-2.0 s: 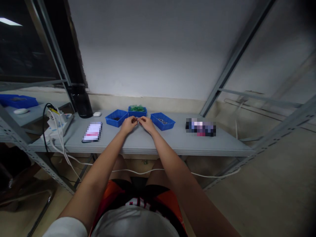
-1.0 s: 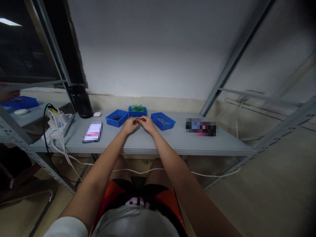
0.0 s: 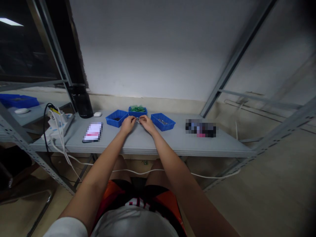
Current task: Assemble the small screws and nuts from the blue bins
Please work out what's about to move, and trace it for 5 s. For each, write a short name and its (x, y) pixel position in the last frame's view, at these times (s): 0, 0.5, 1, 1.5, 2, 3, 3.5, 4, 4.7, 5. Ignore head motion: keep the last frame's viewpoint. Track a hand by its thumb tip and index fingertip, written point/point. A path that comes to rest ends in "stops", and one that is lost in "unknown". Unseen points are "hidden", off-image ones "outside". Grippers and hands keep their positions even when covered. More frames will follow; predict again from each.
small metal screw with nut: hidden hidden hidden (145, 122) (139, 120) stops
left hand: (136, 119)/(137, 119) (127, 113)/(126, 112) (135, 124)/(137, 124) (136, 124)/(138, 124) (139, 124)/(141, 123) (138, 122)/(138, 123) (138, 121)/(138, 121) (138, 122)/(139, 123) (137, 124)/(138, 124) (137, 121)/(137, 120)
right hand: (140, 120)/(139, 118) (142, 124)/(141, 123) (142, 124)/(141, 124) (145, 123)/(143, 122) (141, 121)/(139, 118) (140, 122)/(138, 122) (140, 120)/(138, 119) (138, 124)/(135, 123) stops

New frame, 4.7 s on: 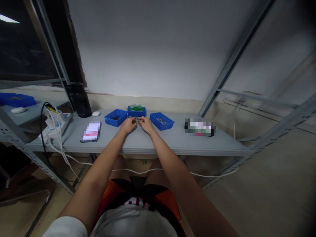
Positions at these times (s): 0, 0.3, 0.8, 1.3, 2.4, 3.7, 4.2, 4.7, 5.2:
left hand: (135, 123)/(137, 123) (135, 120)/(136, 120) (136, 120)/(137, 120) (137, 122)/(138, 123) (137, 121)/(138, 121) (137, 122)/(138, 122) (136, 118)/(137, 118) (118, 113)/(117, 111) (138, 122)/(139, 121)

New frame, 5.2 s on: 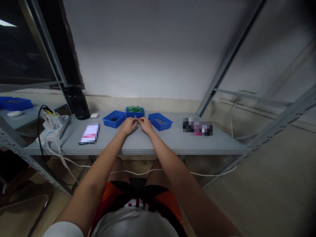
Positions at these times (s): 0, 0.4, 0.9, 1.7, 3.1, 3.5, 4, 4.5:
left hand: (137, 123)/(138, 122) (136, 123)/(136, 122) (134, 121)/(135, 121) (133, 119)/(134, 120) (134, 119)/(135, 119) (136, 122)/(138, 123) (133, 119)/(134, 119) (133, 119)/(134, 120)

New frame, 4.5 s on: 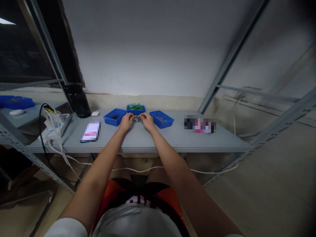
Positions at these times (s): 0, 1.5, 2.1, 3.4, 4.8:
right hand: (140, 116)/(138, 116) (141, 114)/(139, 115) (135, 122)/(135, 123) (142, 113)/(140, 112) (148, 113)/(156, 108)

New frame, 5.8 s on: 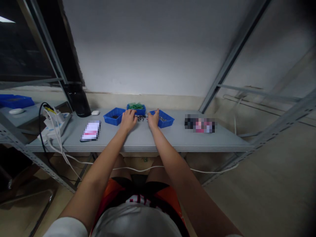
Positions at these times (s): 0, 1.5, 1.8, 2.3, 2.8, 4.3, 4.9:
left hand: (135, 117)/(136, 113) (130, 122)/(131, 122) (128, 121)/(130, 120) (134, 119)/(136, 117) (133, 119)/(135, 116) (136, 119)/(137, 118) (136, 118)/(137, 117)
right hand: (148, 113)/(153, 106) (139, 122)/(136, 121) (139, 122)/(136, 121) (138, 120)/(136, 117) (139, 117)/(137, 119) (137, 119)/(136, 120) (139, 117)/(137, 117)

